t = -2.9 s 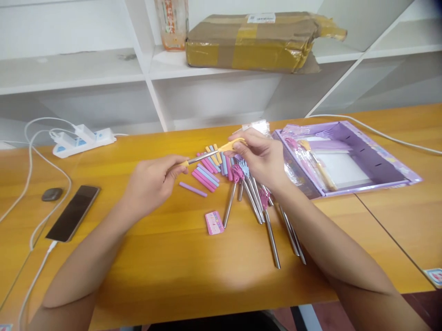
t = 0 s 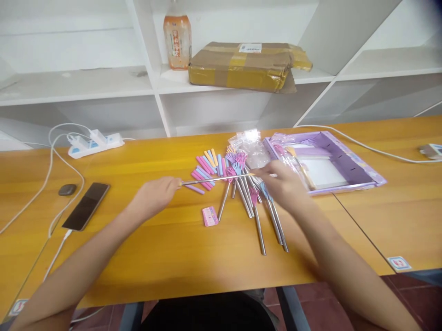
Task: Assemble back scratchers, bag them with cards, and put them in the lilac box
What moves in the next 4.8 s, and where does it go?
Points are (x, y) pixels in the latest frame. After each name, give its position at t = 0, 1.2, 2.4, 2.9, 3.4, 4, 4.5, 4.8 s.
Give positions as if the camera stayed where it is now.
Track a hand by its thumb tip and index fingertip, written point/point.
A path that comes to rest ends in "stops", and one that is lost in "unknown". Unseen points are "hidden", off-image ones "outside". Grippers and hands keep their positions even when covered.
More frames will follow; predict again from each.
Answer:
yellow telescopic back scratcher: (215, 179) (216, 181) (224, 171) (212, 180) (211, 182) (210, 183) (224, 186) (227, 186)
left hand: (175, 187)/(177, 186) (118, 180)/(111, 189) (174, 181)/(175, 185) (191, 182)/(189, 186) (191, 183)/(188, 188) (173, 183)/(172, 189) (133, 184)/(132, 191) (133, 182)/(136, 186)
right hand: (253, 172)/(259, 178) (315, 174)/(308, 173) (268, 170)/(256, 169) (230, 180)/(224, 179) (233, 180)/(224, 181) (251, 183)/(242, 185) (320, 186)/(314, 184) (324, 187)/(319, 185)

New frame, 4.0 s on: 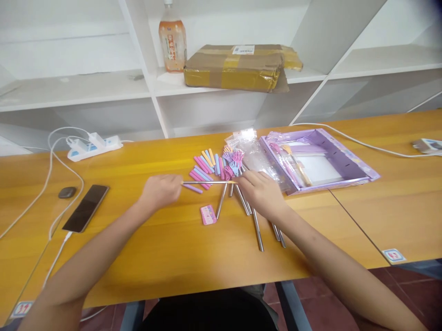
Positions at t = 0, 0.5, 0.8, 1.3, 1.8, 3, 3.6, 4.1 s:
yellow telescopic back scratcher: (207, 182) (221, 185) (224, 184) (228, 188) (215, 188) (207, 173) (206, 173) (201, 164)
clear plastic bag: hidden hidden hidden hidden hidden hidden (263, 159) (249, 128)
left hand: (171, 183)/(170, 189) (132, 186)/(131, 193) (131, 183)/(135, 187) (136, 193)/(140, 197) (197, 190)/(196, 193) (197, 186)/(196, 179) (196, 184)/(196, 178) (197, 180)/(199, 181)
right hand: (247, 181)/(239, 183) (314, 182)/(309, 180) (318, 183)/(313, 181) (318, 182)/(310, 180) (235, 186)/(229, 187) (258, 156)/(262, 154) (261, 158)/(264, 158) (244, 146)/(251, 150)

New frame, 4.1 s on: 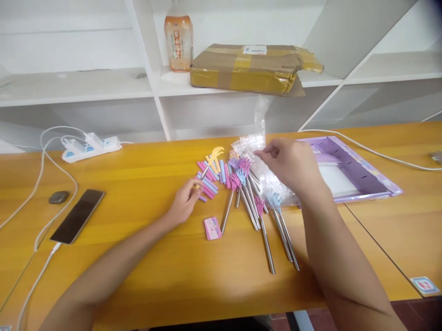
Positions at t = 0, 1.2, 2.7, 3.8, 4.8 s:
yellow telescopic back scratcher: (206, 171) (235, 143) (178, 164) (170, 163) (189, 181)
clear plastic bag: (261, 133) (160, 149) (142, 148) (166, 164) (189, 182)
left hand: (202, 189)/(204, 189) (189, 177)/(191, 177) (165, 157)/(167, 160) (187, 171)/(188, 174) (193, 180)/(200, 181)
right hand: (255, 153)/(262, 158) (226, 156)/(228, 158) (215, 183)/(214, 182) (205, 191)/(204, 189) (209, 212)/(207, 208)

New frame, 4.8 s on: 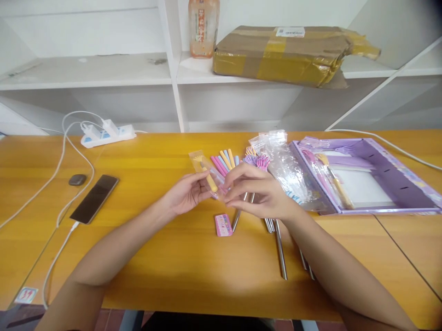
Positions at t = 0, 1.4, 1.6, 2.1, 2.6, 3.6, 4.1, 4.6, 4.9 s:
yellow telescopic back scratcher: (206, 174) (205, 159) (205, 161) (195, 212) (198, 221) (193, 232) stops
clear plastic bag: (206, 175) (202, 153) (202, 156) (195, 207) (199, 219) (193, 233) stops
pink label card: (223, 224) (223, 224) (223, 224) (223, 224) (223, 224) (227, 212) (220, 176) (224, 171) (221, 175)
left hand: (207, 173)/(216, 175) (220, 193)/(217, 185) (216, 197)/(216, 187) (200, 166)/(197, 166) (199, 161)/(198, 169) (206, 165)/(202, 179) (209, 171)/(217, 180) (220, 186)/(223, 180) (219, 186)/(224, 178)
right hand: (227, 208)/(226, 204) (215, 190)/(226, 190) (213, 195)/(222, 192) (204, 259)/(211, 246) (226, 221)/(229, 215) (226, 211)/(226, 214) (220, 177)/(220, 176) (224, 172)/(233, 177) (220, 176)/(230, 178)

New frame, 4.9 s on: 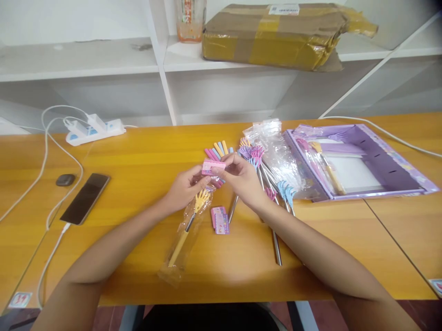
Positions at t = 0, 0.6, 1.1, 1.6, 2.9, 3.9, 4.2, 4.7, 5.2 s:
yellow telescopic back scratcher: (189, 227) (189, 229) (188, 231) (191, 226) (196, 221) (199, 216) (213, 198) (282, 177) (331, 162)
clear plastic bag: (189, 228) (189, 229) (188, 231) (191, 227) (196, 223) (199, 213) (214, 196) (283, 175) (330, 161)
pink label card: (213, 167) (211, 170) (210, 177) (211, 176) (212, 173) (202, 167) (204, 145) (266, 135) (310, 129)
left hand: (212, 179)/(217, 171) (214, 181)/(215, 179) (214, 181)/(214, 182) (215, 181)/(213, 179) (210, 175)/(206, 175) (201, 166)/(196, 168) (177, 153)/(182, 157) (175, 157)/(175, 157) (185, 163)/(183, 163)
right hand: (212, 169)/(223, 171) (214, 165)/(221, 165) (210, 173)/(212, 167) (215, 169)/(219, 175) (208, 177)/(216, 183) (200, 201)/(205, 196) (209, 196)/(214, 200) unknown

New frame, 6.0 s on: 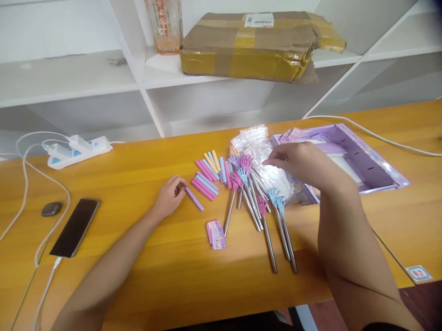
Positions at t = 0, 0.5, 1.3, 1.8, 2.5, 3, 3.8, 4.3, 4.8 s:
purple handle sleeve: (194, 199) (195, 198) (196, 199) (196, 198) (188, 192) (194, 192) (197, 200) (176, 182) (172, 187)
purple telescopic back scratcher: (256, 178) (256, 178) (256, 178) (257, 176) (265, 172) (306, 145) (251, 166) (233, 159) (229, 164)
left hand: (183, 189)/(186, 188) (184, 189)/(188, 188) (184, 188)/(190, 188) (185, 188)/(189, 187) (189, 196)/(185, 183) (196, 194)/(196, 196) (202, 202)/(206, 199) (179, 184)/(185, 176) (171, 190)/(179, 180)
right hand: (263, 160)/(276, 166) (274, 171)/(271, 176) (255, 159)/(250, 157) (251, 157)/(252, 155) (268, 151)/(263, 151) (341, 113)/(345, 122) (293, 134)/(287, 143) (262, 144)/(268, 144) (258, 155)/(260, 149)

